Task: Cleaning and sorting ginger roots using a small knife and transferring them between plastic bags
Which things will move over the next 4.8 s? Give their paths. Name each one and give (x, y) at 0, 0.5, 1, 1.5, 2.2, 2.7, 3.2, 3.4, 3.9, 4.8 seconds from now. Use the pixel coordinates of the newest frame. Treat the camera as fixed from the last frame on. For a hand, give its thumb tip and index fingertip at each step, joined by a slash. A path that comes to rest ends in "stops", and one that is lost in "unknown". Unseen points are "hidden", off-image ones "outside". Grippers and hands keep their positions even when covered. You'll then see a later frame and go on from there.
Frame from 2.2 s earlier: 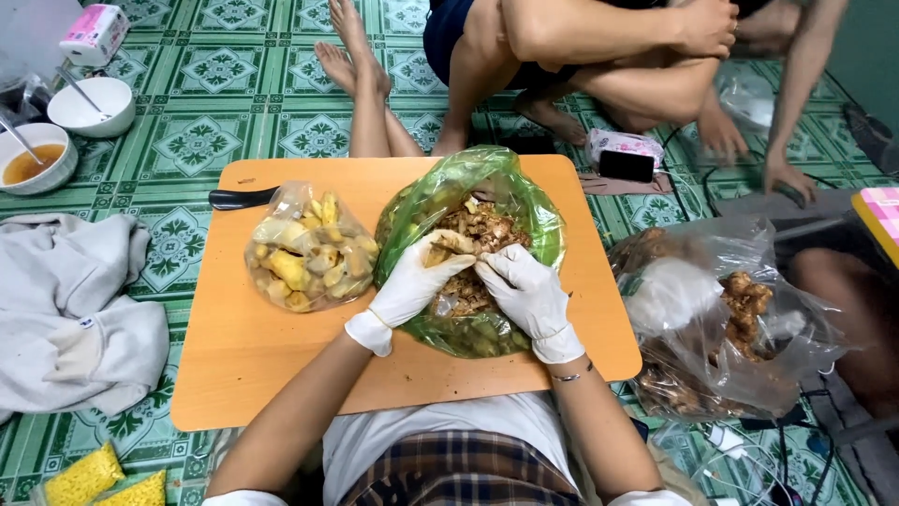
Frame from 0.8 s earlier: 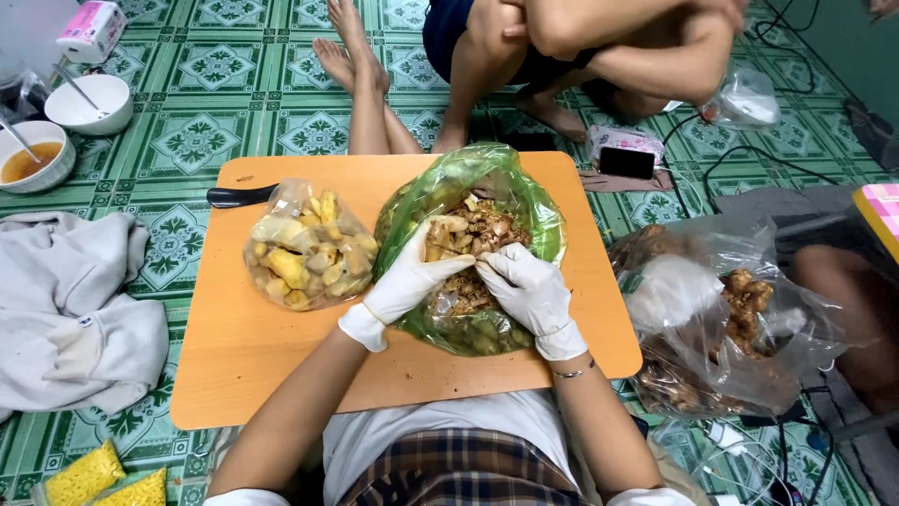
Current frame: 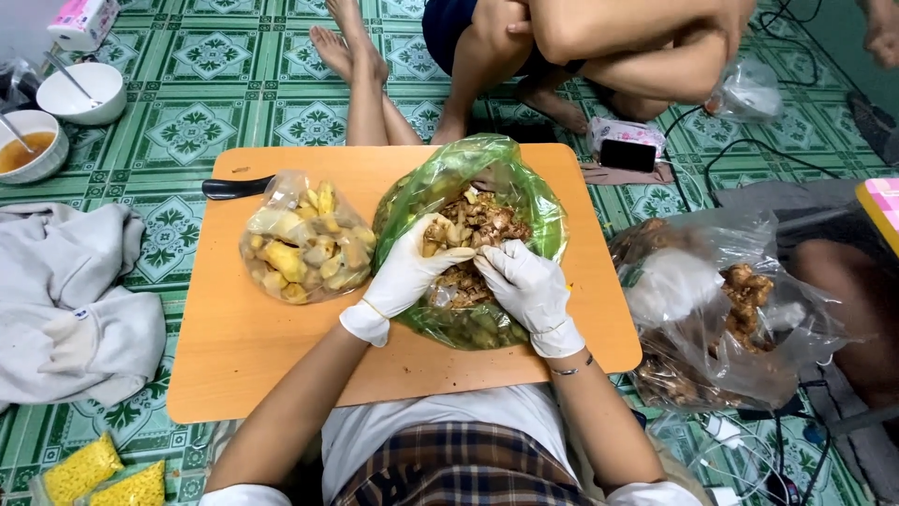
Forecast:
knobbly ginger root: (444, 236) (444, 240) (441, 243) (441, 248) (453, 220) (445, 216) (456, 217) (496, 232) (444, 244) (418, 250)
small paring knife: (472, 250) (472, 252) (472, 247) (478, 245) (476, 241) hidden hidden hidden (465, 258) (439, 263)
left hand: (469, 255)/(453, 233) (472, 260)/(456, 241) (474, 250)/(455, 235) (482, 251)/(466, 254) (477, 246)/(474, 208) (450, 253)/(453, 204) (465, 250)/(475, 202) (506, 263)/(516, 219) (459, 264)/(455, 204) (433, 272)/(430, 241)
right hand: (480, 254)/(479, 250) (479, 260)/(481, 260) (482, 255)/(481, 259) (480, 253)/(480, 254) (482, 248)/(481, 244) (454, 250)/(453, 247) (470, 250)/(470, 248) (511, 262)/(517, 261) (473, 258)/(474, 255) (449, 267)/(451, 267)

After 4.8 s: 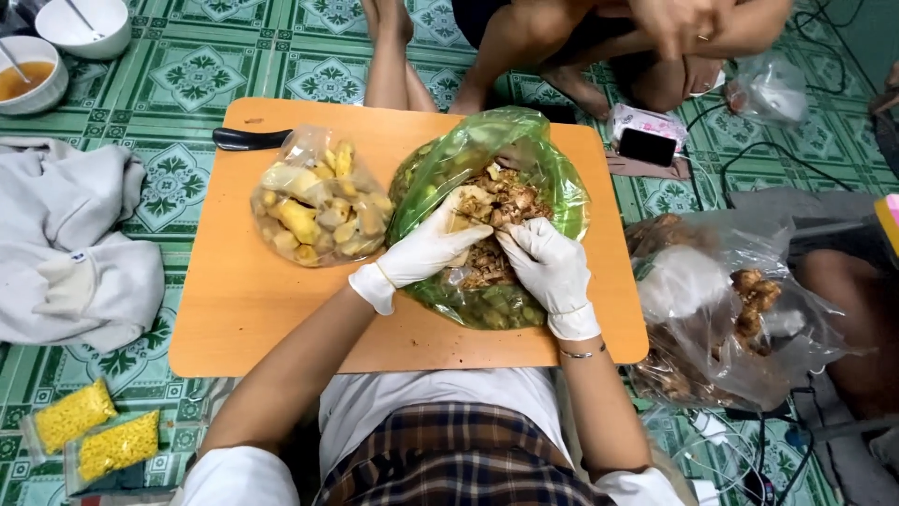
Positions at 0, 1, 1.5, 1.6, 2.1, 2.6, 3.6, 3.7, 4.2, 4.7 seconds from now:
left hand: (483, 235)/(482, 203) (492, 238)/(486, 199) (488, 234)/(479, 210) (493, 238)/(484, 204) (486, 239)/(482, 205) (489, 238)/(484, 201) (495, 238)/(492, 196) (495, 238)/(491, 201) (492, 240)/(484, 211) (490, 232)/(483, 225)

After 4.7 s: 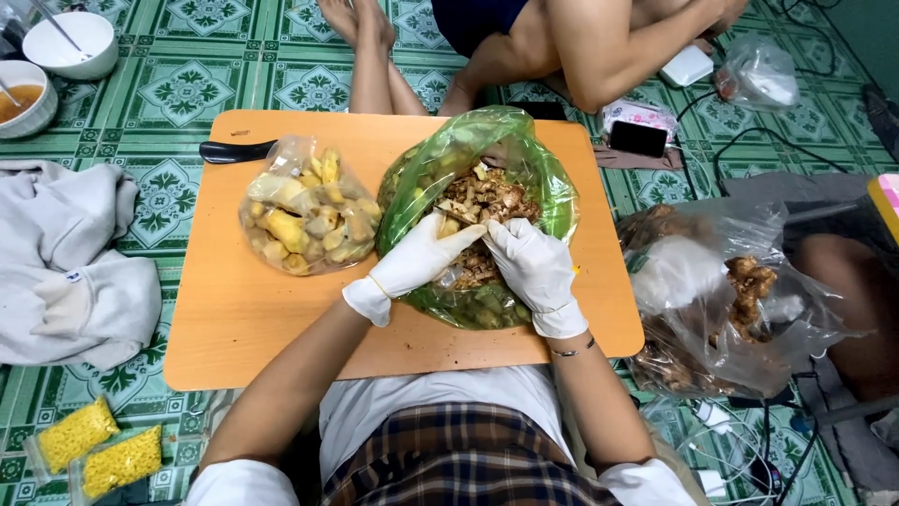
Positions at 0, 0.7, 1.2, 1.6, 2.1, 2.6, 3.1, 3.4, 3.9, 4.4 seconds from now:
left hand: (477, 233)/(471, 226) (479, 233)/(477, 227) (482, 238)/(478, 215) (483, 238)/(471, 214) (478, 250)/(477, 201) (494, 230)/(477, 215) (489, 242)/(483, 223) (493, 235)/(482, 213) (489, 240)/(472, 224) (492, 234)/(482, 243)
right hand: (493, 236)/(486, 224) (496, 237)/(482, 222) (498, 230)/(490, 228) (506, 223)/(504, 219) (489, 243)/(482, 238) (494, 238)/(484, 229) stops

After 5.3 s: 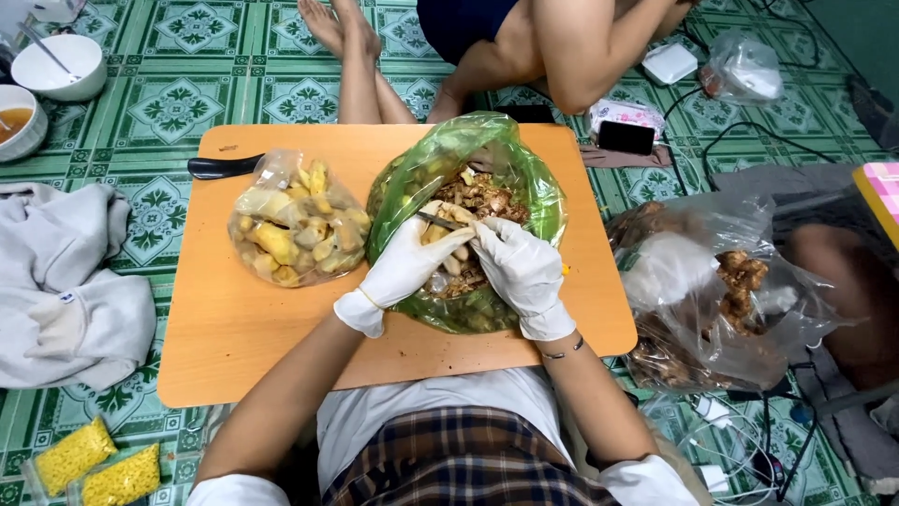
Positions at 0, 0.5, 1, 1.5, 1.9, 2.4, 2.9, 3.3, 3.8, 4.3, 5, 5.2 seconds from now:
knobbly ginger root: (447, 236) (446, 237) (443, 241) (444, 242) (446, 239) (445, 241) (446, 242) (447, 240) (445, 237) (450, 223) stops
small paring knife: (459, 226) (473, 228) (466, 235) (472, 236) (475, 230) (472, 236) (473, 236) (473, 231) (472, 233) (481, 229) (476, 228) (486, 213)
left hand: (469, 234)/(463, 220) (470, 248)/(464, 221) (468, 238)/(466, 237) (466, 245)/(457, 222) (470, 237)/(464, 232) (472, 239)/(451, 217) (468, 243)/(464, 230) (466, 241)/(462, 235) (470, 238)/(465, 231) (461, 240)/(450, 205) (456, 238)/(462, 213) (454, 244)/(457, 200)
right hand: (482, 237)/(472, 220) (484, 236)/(479, 233) (487, 240)/(485, 238) (482, 240)/(488, 243) (485, 232)/(485, 232) (482, 235)/(485, 237) (479, 239)/(483, 239) (482, 238)/(483, 237) (481, 238)/(484, 236) (487, 233)/(486, 229) (484, 237)/(483, 234) (495, 224)/(492, 222)

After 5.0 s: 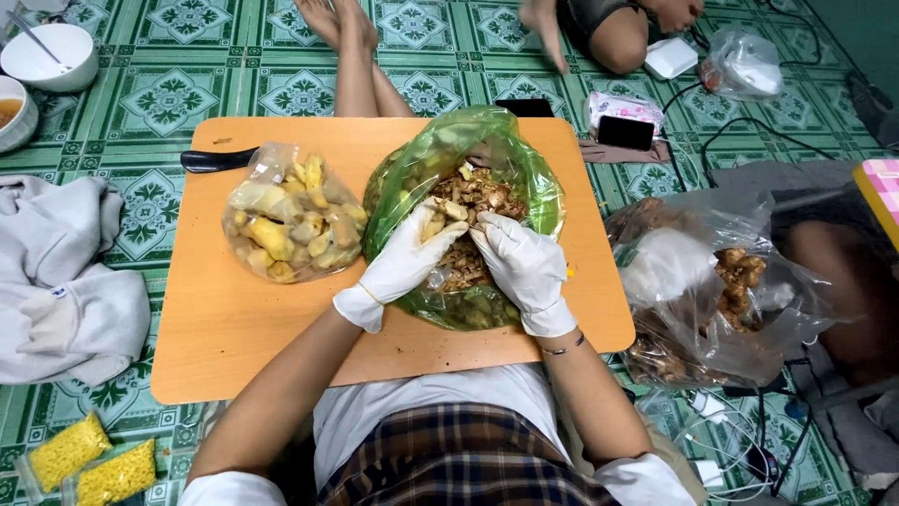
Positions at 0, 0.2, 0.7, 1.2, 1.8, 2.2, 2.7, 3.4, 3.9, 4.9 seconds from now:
small paring knife: (473, 224) (483, 209) (483, 220) (494, 197) (487, 209) (485, 224) (479, 230) (469, 230) stops
left hand: (453, 234)/(459, 209) (451, 240)/(455, 196) (448, 242)/(451, 174) (452, 240)/(455, 170) (447, 233)/(454, 188) (446, 257)/(436, 167) (459, 239)/(454, 177) (450, 237)/(446, 206) stops
right hand: (481, 233)/(480, 230) (493, 220)/(490, 218) (487, 229)/(484, 229) (504, 211)/(505, 206) (490, 220)/(497, 227) (485, 230)/(489, 234) (484, 232)/(495, 238) (482, 231)/(485, 239) (476, 236)/(482, 243) (475, 236)/(483, 243)

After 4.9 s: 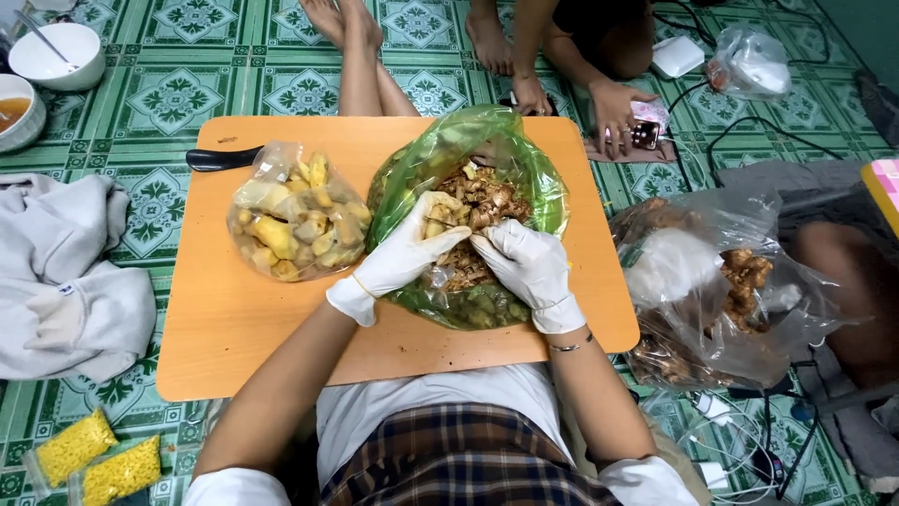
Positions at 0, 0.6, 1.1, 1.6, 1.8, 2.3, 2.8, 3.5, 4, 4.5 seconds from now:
small paring knife: (471, 233) (473, 228) (479, 219) (509, 206) (502, 207) (478, 207) (472, 219) (473, 223) (471, 227) (471, 219)
left hand: (458, 236)/(451, 206) (462, 235)/(450, 210) (472, 232)/(443, 194) (465, 236)/(463, 180) (467, 233)/(464, 187) (469, 235)/(470, 195) (467, 244)/(466, 193) (463, 221)/(456, 204) (475, 228)/(459, 186) (464, 218)/(453, 206)
right hand: (479, 235)/(487, 242) (479, 229)/(484, 232) (482, 227)/(483, 226) (521, 226)/(520, 217) (509, 220)/(505, 211) (495, 220)/(492, 211) (483, 233)/(485, 225) (481, 232)/(479, 220) (480, 234)/(479, 230) (481, 230)/(482, 223)

